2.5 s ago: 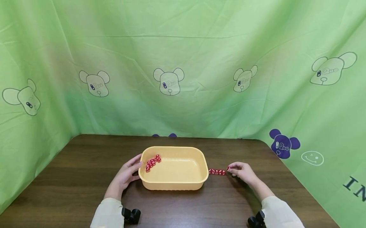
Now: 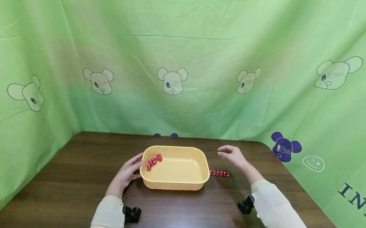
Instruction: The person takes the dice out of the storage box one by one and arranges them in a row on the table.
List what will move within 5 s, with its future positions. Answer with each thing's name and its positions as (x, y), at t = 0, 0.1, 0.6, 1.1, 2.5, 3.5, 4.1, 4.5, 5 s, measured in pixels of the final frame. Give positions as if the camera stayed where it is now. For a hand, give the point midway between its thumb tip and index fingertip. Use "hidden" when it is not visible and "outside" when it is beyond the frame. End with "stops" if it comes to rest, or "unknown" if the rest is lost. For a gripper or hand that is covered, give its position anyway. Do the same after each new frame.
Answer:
right hand: (228, 152) (225, 150) (211, 146) (197, 145) (164, 157) (164, 162) (165, 164) (166, 166) (166, 168)

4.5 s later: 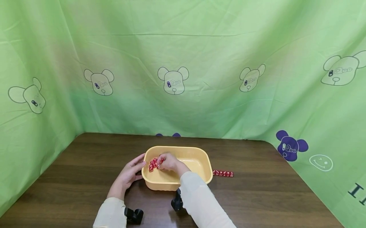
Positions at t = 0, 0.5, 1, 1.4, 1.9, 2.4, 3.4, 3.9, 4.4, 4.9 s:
red die with white pips: (156, 165) (158, 166) (159, 165) (164, 162) (171, 156) (182, 152) (215, 149) (228, 158) (236, 168) (235, 174)
right hand: (168, 167) (168, 169) (169, 167) (173, 163) (181, 157) (191, 153) (224, 150) (239, 158) (245, 168) (246, 174)

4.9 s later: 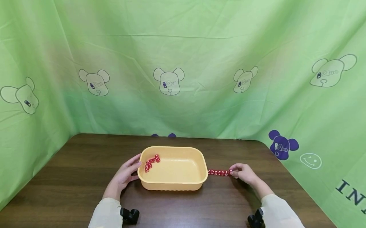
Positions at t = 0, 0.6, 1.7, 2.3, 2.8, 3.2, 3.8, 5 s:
right hand: (240, 172) (239, 173) (233, 156) (213, 147) (192, 147) (179, 151) (164, 159) (155, 169)

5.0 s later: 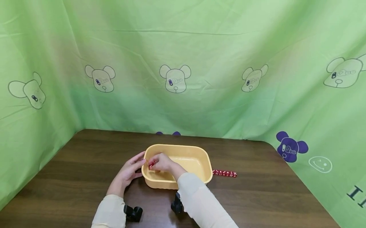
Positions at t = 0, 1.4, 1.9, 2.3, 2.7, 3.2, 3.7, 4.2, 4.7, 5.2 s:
red die with white pips: (150, 167) (155, 163) (163, 155) (169, 152) (180, 151) (198, 154) (217, 159) (231, 164) (240, 170) (239, 174)
right hand: (159, 168) (164, 166) (172, 157) (177, 153) (189, 153) (207, 156) (225, 160) (240, 165) (248, 171) (248, 174)

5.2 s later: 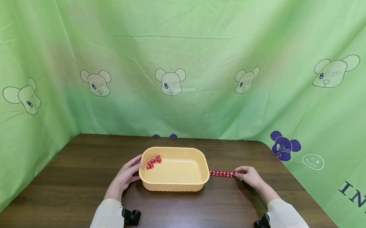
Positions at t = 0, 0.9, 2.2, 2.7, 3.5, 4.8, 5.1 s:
right hand: (244, 174) (244, 175) (222, 143) (199, 143) (172, 152) (161, 163) (160, 165)

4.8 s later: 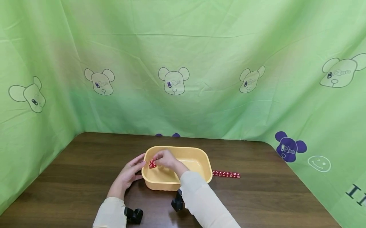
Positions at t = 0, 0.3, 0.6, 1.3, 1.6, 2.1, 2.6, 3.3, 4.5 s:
red die with white pips: (154, 166) (154, 166) (154, 166) (155, 166) (155, 165) (155, 165) (155, 165) (160, 158) (194, 150)
right hand: (164, 163) (163, 165) (163, 165) (164, 167) (165, 168) (165, 169) (165, 169) (170, 160) (204, 151)

